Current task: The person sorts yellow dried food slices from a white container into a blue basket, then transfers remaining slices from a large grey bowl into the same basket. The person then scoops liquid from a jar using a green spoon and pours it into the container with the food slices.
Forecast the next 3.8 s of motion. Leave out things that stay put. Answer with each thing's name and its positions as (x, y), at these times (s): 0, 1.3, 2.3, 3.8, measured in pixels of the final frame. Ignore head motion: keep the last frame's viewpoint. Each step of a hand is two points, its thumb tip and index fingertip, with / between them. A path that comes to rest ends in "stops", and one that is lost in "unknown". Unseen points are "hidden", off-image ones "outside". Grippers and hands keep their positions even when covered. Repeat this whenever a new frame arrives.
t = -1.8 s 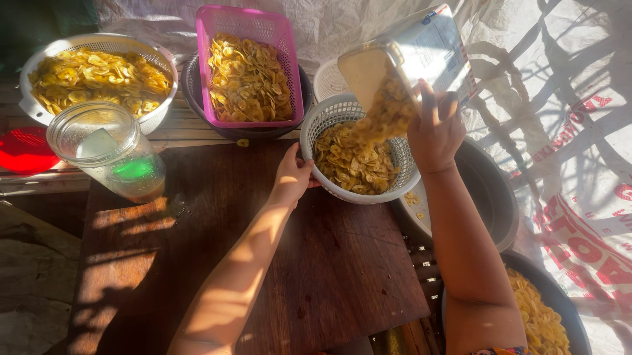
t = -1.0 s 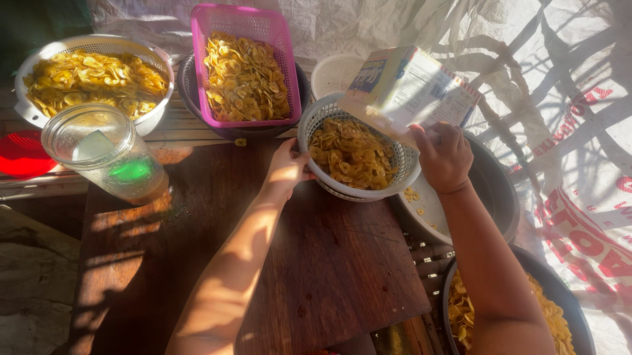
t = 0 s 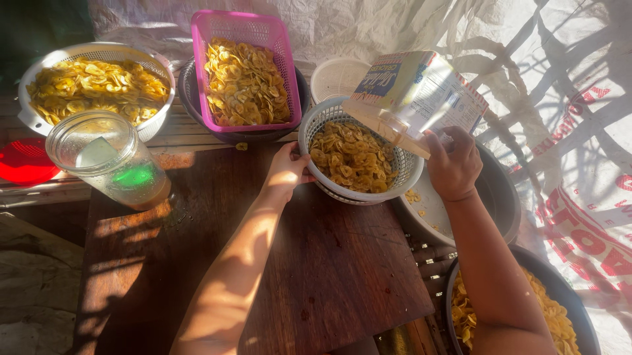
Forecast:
white rectangular plastic container: (415, 99) (422, 101) (427, 105) (245, 192)
left hand: (308, 154)/(307, 145) (310, 148)/(306, 138) (308, 156)/(306, 148) (179, 225)/(150, 208)
right hand: (434, 137)/(429, 133) (443, 149)/(432, 140) (460, 150)/(454, 134) (392, 192)/(393, 189)

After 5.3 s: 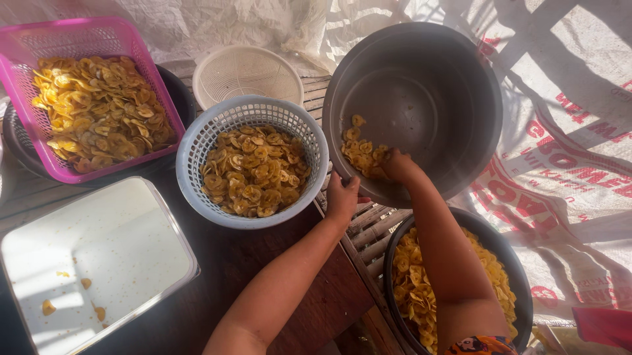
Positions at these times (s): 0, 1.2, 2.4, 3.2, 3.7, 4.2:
large grey bowl: (412, 114) (393, 67) (128, 30) (90, 31) (98, 36) (75, 38)
handful of yellow dried slices: (373, 160) (330, 105) (109, 174) (118, 272) stops
left hand: (358, 176)/(353, 165) (327, 136)/(313, 113) (60, 68)/(49, 57) (61, 138)/(54, 122) (72, 142)/(64, 133) (55, 144)/(53, 138)
right hand: (384, 164)/(385, 154) (311, 101)/(315, 93) (84, 145)/(76, 148) (140, 125)/(166, 96) (117, 104)/(121, 84) (152, 106)/(145, 94)

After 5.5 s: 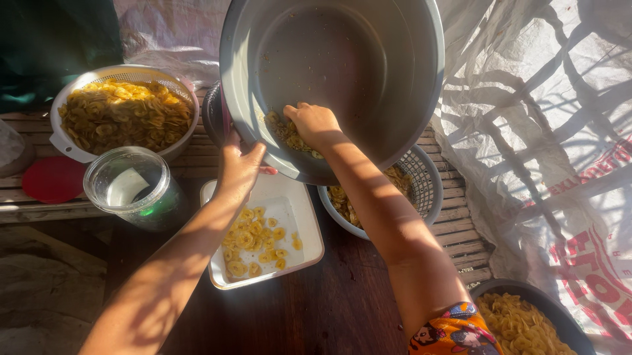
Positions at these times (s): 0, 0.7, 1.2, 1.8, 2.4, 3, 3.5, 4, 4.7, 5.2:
large grey bowl: (331, 74) (309, 69) (322, 75) (315, 73) (303, 70) (303, 67) (296, 70) (306, 73) (307, 77) (310, 78)
left hand: (262, 142)/(259, 126) (247, 141)/(241, 127) (255, 147)/(249, 124) (250, 145)/(246, 129) (246, 146)/(240, 128) (245, 144)/(239, 127) (239, 149)/(236, 136) (243, 149)/(241, 139) (244, 154)/(242, 148) (246, 154)/(244, 146)
right hand: (301, 121)/(293, 116) (288, 131)/(283, 126) (288, 133)/(296, 123) (278, 121)/(285, 111) (298, 153)/(306, 131) (306, 132)/(304, 125) (299, 138)/(299, 127) (302, 148)/(286, 134) (322, 132)/(323, 126) (322, 143)/(325, 136)

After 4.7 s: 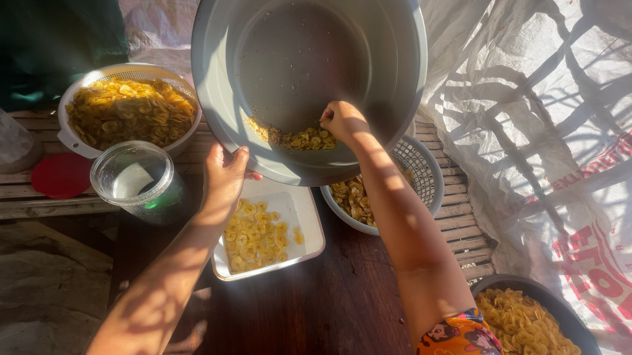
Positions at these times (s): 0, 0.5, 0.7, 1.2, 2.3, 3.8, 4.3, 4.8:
right hand: (323, 127)/(325, 121) (324, 138)/(327, 131) (327, 139)/(327, 136) (322, 135)/(323, 129) (333, 122)/(322, 115) (303, 138)/(299, 134) (271, 187)/(264, 179) (322, 131)/(331, 130)

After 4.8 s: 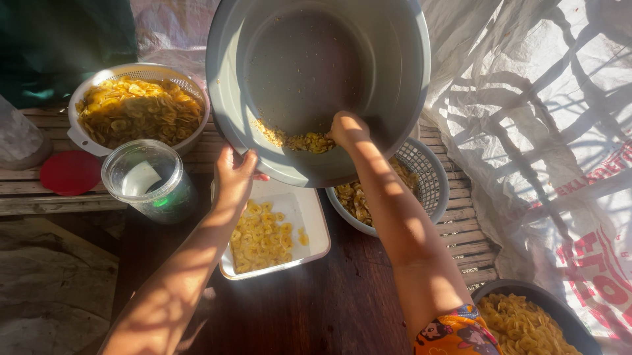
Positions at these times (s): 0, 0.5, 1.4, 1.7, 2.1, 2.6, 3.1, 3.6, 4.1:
right hand: (328, 135)/(337, 133) (320, 134)/(319, 131) (315, 130)/(319, 129) (292, 152)/(290, 151) (321, 146)/(312, 141) (333, 136)/(331, 127) (325, 133)/(314, 125) (328, 136)/(325, 128) (318, 137)/(320, 135)

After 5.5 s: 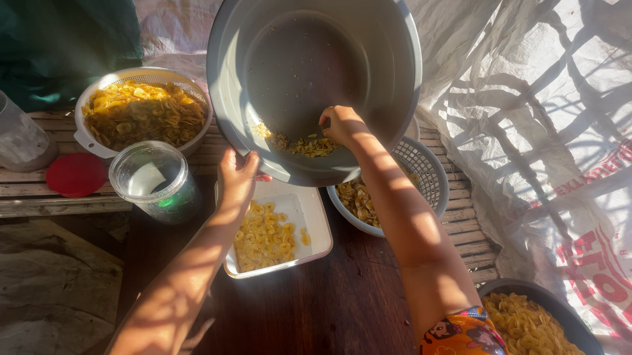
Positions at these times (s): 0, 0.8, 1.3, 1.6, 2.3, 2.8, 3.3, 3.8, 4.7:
large grey bowl: (314, 78) (315, 78) (314, 77) (311, 78) (393, 55) (477, 102) (470, 122) (466, 122) (453, 123)
small white round strainer: (413, 130) (413, 130) (413, 130) (413, 130) (413, 130) (413, 130) (413, 130) (413, 130) (410, 82)
left hand: (256, 152)/(254, 145) (258, 153)/(254, 145) (257, 150)/(254, 145) (255, 150)/(253, 142) (335, 91)/(330, 84) (369, 128)/(349, 105) (362, 129)/(347, 112) (320, 157)/(327, 131) (336, 153)/(345, 122)
right hand: (328, 133)/(323, 124) (311, 145)/(311, 140) (316, 136)/(308, 133) (297, 155)/(290, 150) (465, 97)/(466, 94) (492, 143)/(509, 141) (472, 165)/(475, 169) (467, 163)/(464, 164) (453, 165)/(448, 165)

